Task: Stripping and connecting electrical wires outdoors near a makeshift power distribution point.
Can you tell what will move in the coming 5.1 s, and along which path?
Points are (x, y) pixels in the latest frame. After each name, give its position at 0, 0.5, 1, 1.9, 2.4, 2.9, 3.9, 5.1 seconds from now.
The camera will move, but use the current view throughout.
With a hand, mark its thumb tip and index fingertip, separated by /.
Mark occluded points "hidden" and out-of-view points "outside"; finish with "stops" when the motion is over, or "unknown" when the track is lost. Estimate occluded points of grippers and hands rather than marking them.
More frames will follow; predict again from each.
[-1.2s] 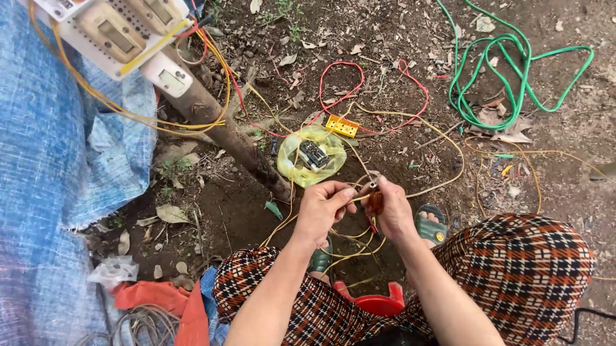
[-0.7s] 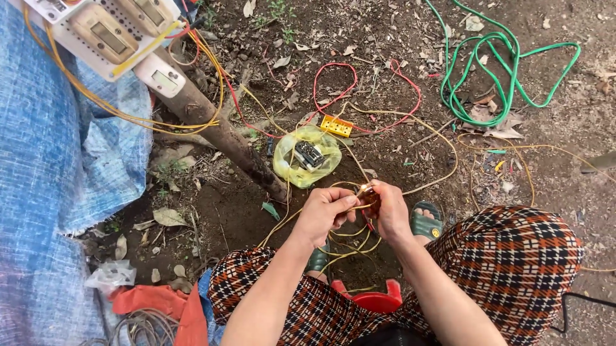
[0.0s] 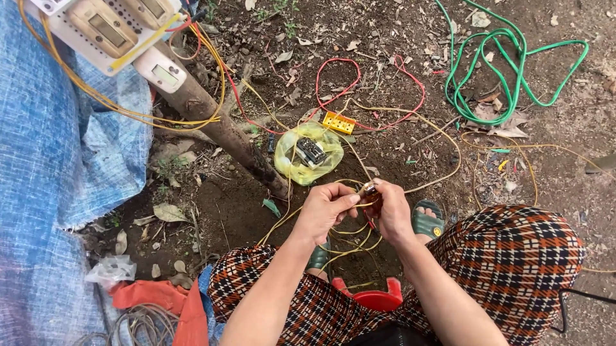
orange lighter: (373, 200) (372, 200) (372, 199) (372, 198) (373, 195) (384, 193) (402, 191) (402, 191)
red and black pliers: (371, 221) (371, 221) (371, 221) (371, 221) (371, 221) (371, 221) (367, 187) (376, 197)
thin yellow wire: (360, 205) (359, 204) (359, 206) (358, 204) (359, 203) (342, 195) (340, 182) (345, 192)
left hand: (359, 197)/(359, 196) (358, 196)/(357, 196) (357, 196)/(359, 200) (353, 195)/(355, 197) (354, 196)/(355, 197) (337, 190)/(342, 188) (336, 175)/(340, 174) (341, 186)/(346, 186)
right hand: (376, 183)/(360, 193) (375, 182)/(359, 193) (376, 182)/(363, 192) (375, 179)/(361, 192) (376, 175)/(363, 189) (395, 184)/(399, 183) (369, 202)/(370, 201) (385, 212)/(377, 204)

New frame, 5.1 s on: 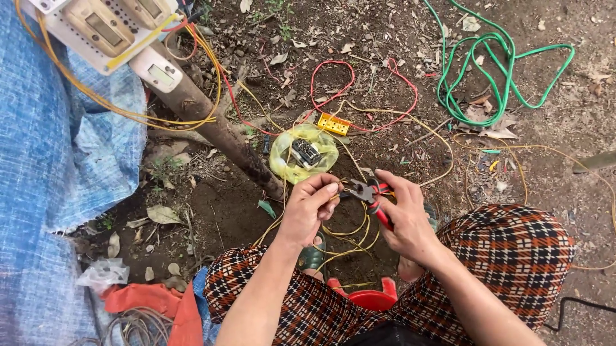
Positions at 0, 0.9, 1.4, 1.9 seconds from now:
red and black pliers: (372, 197) (381, 199) (368, 209) (373, 205)
thin yellow wire: (342, 192) (341, 209) stops
left hand: (337, 186)/(342, 187) (352, 214)/(351, 216) (363, 207)/(347, 217) (367, 211)/(360, 208)
right hand: (380, 212)/(373, 204) (371, 216)/(376, 221) (368, 233)/(360, 236) (369, 232)/(361, 234)

